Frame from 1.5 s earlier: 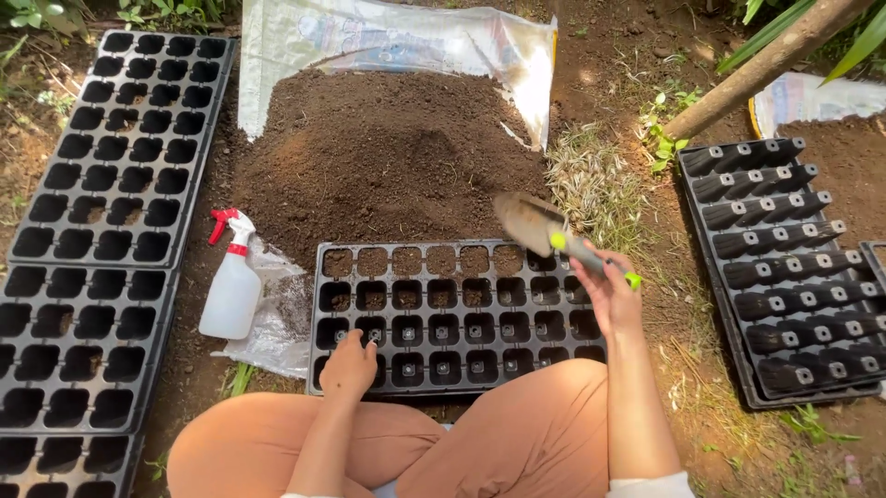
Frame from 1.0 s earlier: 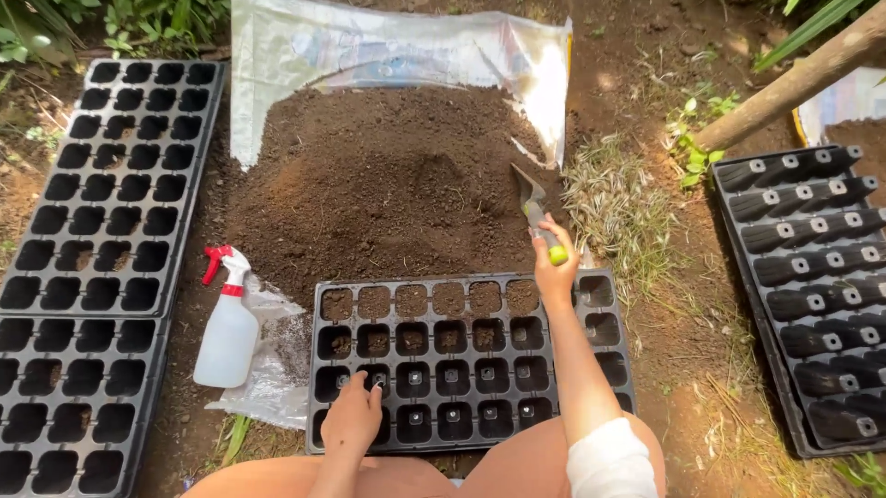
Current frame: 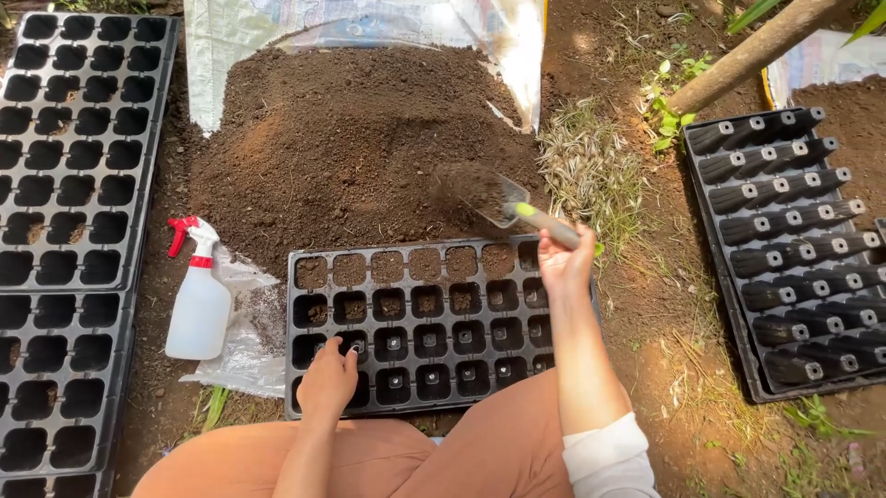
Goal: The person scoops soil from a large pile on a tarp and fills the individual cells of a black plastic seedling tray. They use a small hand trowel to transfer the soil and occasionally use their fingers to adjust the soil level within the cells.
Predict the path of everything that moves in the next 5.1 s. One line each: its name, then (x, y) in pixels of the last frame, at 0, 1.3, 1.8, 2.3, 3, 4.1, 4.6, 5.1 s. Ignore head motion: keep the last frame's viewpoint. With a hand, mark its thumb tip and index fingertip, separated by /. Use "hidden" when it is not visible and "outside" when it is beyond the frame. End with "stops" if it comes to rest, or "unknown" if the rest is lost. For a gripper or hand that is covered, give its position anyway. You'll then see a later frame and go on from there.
grey and green hand trowel: (521, 209) (596, 273) (619, 297) (589, 289) (594, 282) (584, 284) (553, 304) (516, 237)
black seedling tray partly filled with soil: (440, 326) (440, 326) (440, 326) (440, 326) (440, 326) (439, 320) (417, 317) (382, 331)
left hand: (349, 351)/(338, 340) (346, 355)/(331, 348) (346, 355)/(330, 348) (344, 357)/(329, 349) (343, 354)/(328, 347) (308, 338)/(280, 324) (258, 342)/(245, 335) (267, 332)/(230, 298)
right hand: (574, 227)/(560, 223) (639, 265)/(632, 273) (675, 333)/(674, 317) (647, 316)/(639, 302) (655, 303)/(639, 306) (645, 301)/(630, 309) (610, 302)/(602, 312) (570, 226)/(575, 231)

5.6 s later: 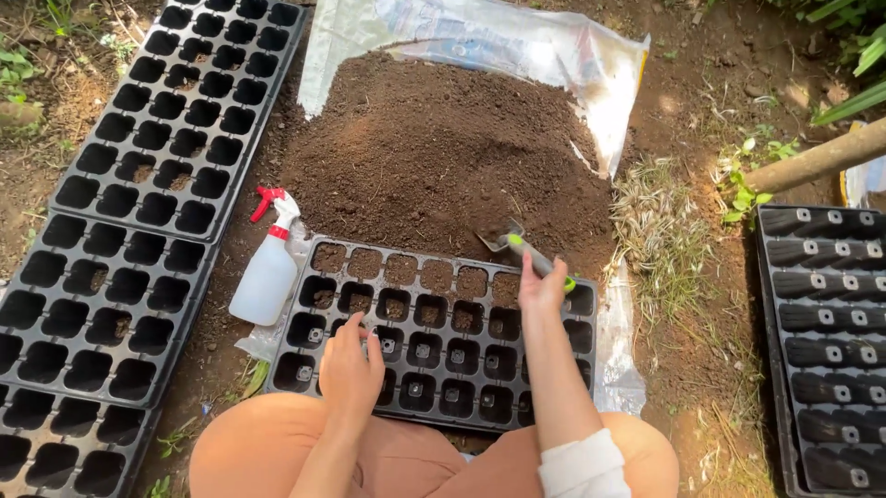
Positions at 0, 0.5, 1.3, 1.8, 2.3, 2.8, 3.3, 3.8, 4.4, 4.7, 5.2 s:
grey and green hand trowel: (514, 241) (613, 298) (645, 349) (614, 337) (637, 336) (628, 333) (636, 340) (647, 343) (642, 318) (621, 349) (627, 326)
right hand: (557, 256)/(548, 262) (687, 313)/(674, 326) (721, 369)/(703, 365) (673, 362)/(662, 353) (699, 371)/(697, 370) (693, 369)/(684, 363) (703, 372)/(696, 372) (712, 378)/(707, 378) (696, 355)/(686, 356) (688, 368)/(680, 377) (689, 356)/(684, 362)

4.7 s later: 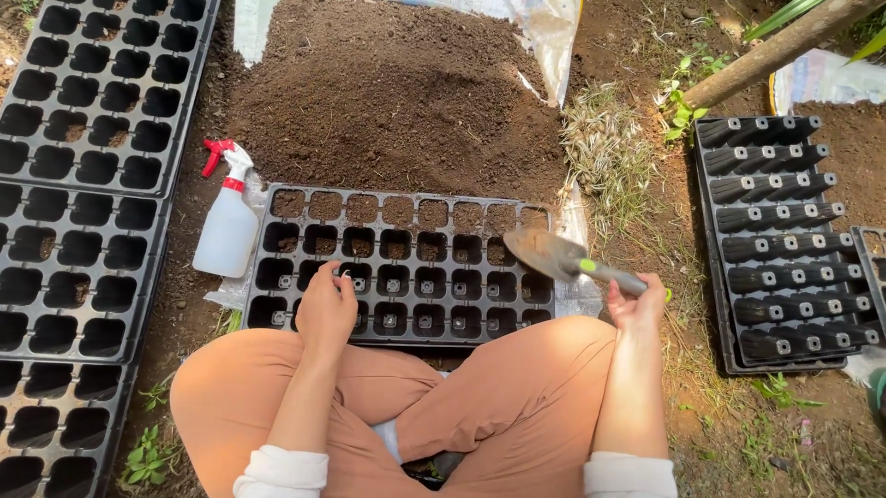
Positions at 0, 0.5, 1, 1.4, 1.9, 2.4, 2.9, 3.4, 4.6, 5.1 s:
grey and green hand trowel: (580, 264) (583, 242) (464, 176) (511, 163) (593, 234) (586, 248) (490, 185) (543, 193) (583, 270) (595, 281)
right hand: (638, 270)/(633, 281) (639, 259)/(635, 267) (492, 180)/(490, 198) (557, 166)/(544, 186) (649, 216)/(652, 241) (603, 238)/(603, 244) (520, 189)/(521, 203) (588, 192)/(578, 208) (627, 273)/(618, 266) (643, 281)/(629, 277)

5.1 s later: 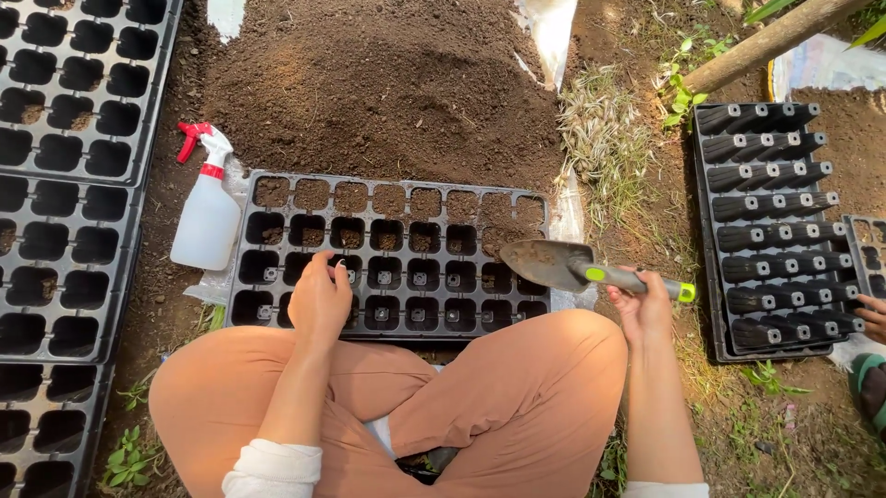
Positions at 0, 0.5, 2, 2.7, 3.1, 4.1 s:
grey and green hand trowel: (588, 271) (577, 246) (565, 247) (556, 253) (550, 220) (514, 213)
right hand: (638, 272)/(623, 266) (625, 245)/(611, 244) (610, 251)/(598, 241) (599, 254)/(584, 244) (591, 228)/(580, 218) (554, 215)/(542, 207)

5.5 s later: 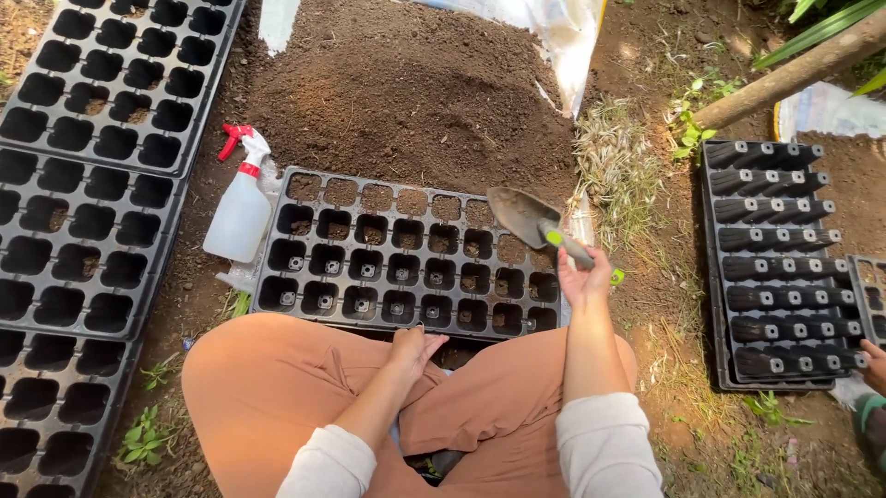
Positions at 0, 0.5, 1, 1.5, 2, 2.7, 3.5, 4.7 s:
grey and green hand trowel: (550, 234) (557, 278) (810, 327) (580, 252) (532, 259) (550, 230) (580, 145) (537, 151)
black seedling tray partly filled with soil: (413, 256) (415, 273) (420, 309) (416, 266) (419, 263) (409, 244) (414, 233) (414, 233)
left hand: (420, 325)/(418, 331) (429, 329)/(426, 334) (439, 243)/(395, 236) (245, 222)/(226, 212) (271, 210)/(265, 205) (279, 175)/(256, 164) (332, 224)/(326, 212) (330, 214)/(330, 205)
right hand: (586, 247)/(580, 247) (605, 296)/(595, 290) outside/(877, 374) (634, 244)/(610, 261) (578, 232)/(577, 257) (621, 217)/(594, 230) (579, 158)/(590, 149) (565, 157)/(558, 164)

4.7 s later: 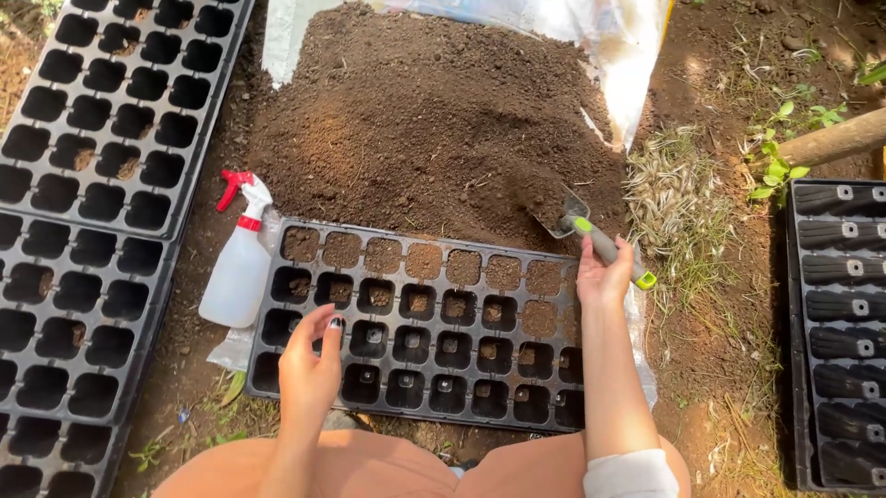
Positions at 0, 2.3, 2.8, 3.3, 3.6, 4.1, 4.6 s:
grey and green hand trowel: (580, 224) (548, 231) (616, 272) (572, 319) (553, 333) (596, 335) (598, 333)
right hand: (615, 237)/(605, 240) (580, 243)/(576, 244) (669, 288)/(661, 290) (620, 329)/(617, 322) (596, 348)/(589, 327) (644, 359)/(644, 347) (647, 356)/(639, 343)

